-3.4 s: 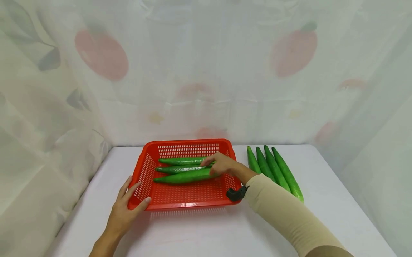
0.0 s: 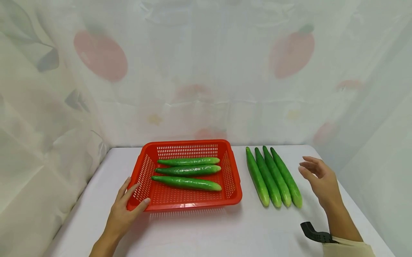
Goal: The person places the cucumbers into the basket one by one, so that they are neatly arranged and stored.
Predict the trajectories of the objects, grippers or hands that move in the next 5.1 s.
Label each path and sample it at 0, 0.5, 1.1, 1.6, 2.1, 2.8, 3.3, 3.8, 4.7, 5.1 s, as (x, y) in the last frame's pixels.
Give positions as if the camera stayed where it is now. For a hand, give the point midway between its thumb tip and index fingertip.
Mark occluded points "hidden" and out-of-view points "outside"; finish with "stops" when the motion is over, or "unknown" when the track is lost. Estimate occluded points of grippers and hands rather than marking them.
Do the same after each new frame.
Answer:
green cucumber: (287, 176) (287, 176) (287, 176) (286, 174) (292, 173) (293, 160) (284, 157) (271, 155) (220, 164) (200, 174)
right hand: (297, 163) (298, 172) (291, 180) (292, 183) (299, 183) (302, 173) (296, 168) (286, 166) (237, 170) (217, 175)

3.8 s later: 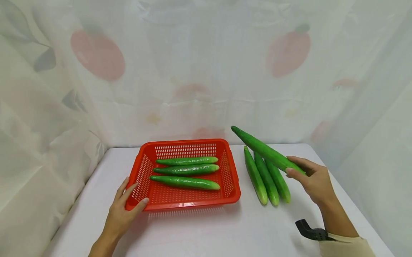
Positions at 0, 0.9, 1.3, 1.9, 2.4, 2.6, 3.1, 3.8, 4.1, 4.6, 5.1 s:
green cucumber: (269, 153) (219, 164) (199, 173) (186, 190) (184, 195) (184, 195) (184, 198) stops
right hand: (284, 165) (235, 169) (215, 175) (197, 187) (190, 193) (190, 194) (190, 195) (194, 181) (201, 177) (223, 169) (250, 165)

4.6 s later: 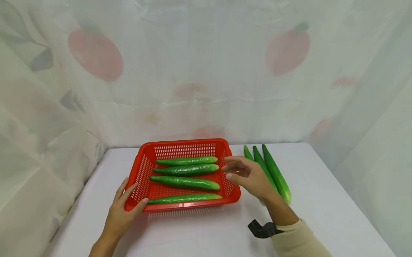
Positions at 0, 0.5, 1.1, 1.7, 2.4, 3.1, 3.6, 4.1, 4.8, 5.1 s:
green cucumber: (276, 173) (276, 173) (276, 173) (276, 173) (274, 172) (277, 170) (280, 163) (274, 158) (256, 157) hidden
right hand: (223, 169) (250, 165) (276, 163) (281, 169) (278, 177) (282, 178) (288, 173) (289, 168) (280, 163) (270, 159)

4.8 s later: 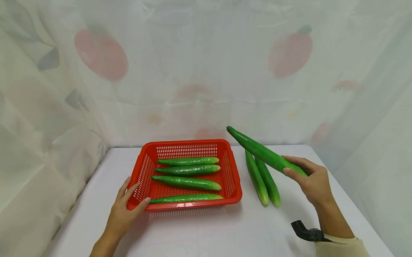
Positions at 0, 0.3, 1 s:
green cucumber: (265, 155) (254, 152) (227, 156)
right hand: (282, 164) (272, 160) (243, 160)

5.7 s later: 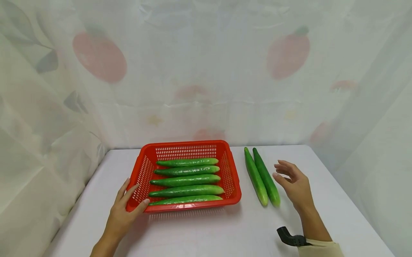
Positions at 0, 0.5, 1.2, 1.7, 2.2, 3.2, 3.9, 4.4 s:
green cucumber: (267, 176) (267, 176) (266, 176) (266, 175) (272, 168) (254, 150) (228, 143) (205, 143)
right hand: (272, 168) (270, 177) (268, 183) (272, 184) (279, 178) (270, 156) (246, 145) (221, 142)

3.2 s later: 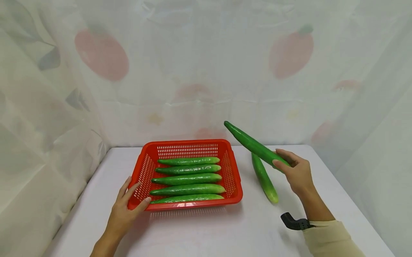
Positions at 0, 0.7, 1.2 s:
green cucumber: (257, 148) (231, 141) (208, 141)
right hand: (271, 156) (248, 144) (222, 141)

